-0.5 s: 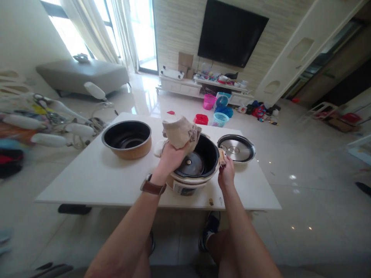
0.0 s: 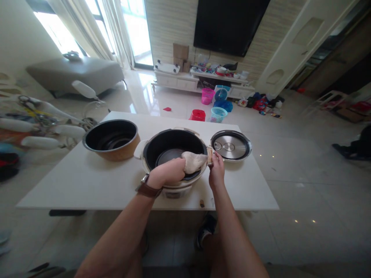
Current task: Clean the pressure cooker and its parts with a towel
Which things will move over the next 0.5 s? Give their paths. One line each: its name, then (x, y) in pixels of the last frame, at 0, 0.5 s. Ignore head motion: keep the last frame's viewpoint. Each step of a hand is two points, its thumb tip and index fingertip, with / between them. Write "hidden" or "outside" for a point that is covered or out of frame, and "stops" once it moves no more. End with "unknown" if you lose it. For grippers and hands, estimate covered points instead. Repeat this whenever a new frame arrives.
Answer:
beige patterned towel: (193, 162) (172, 134)
left hand: (180, 175)/(188, 171) (167, 153)/(170, 149)

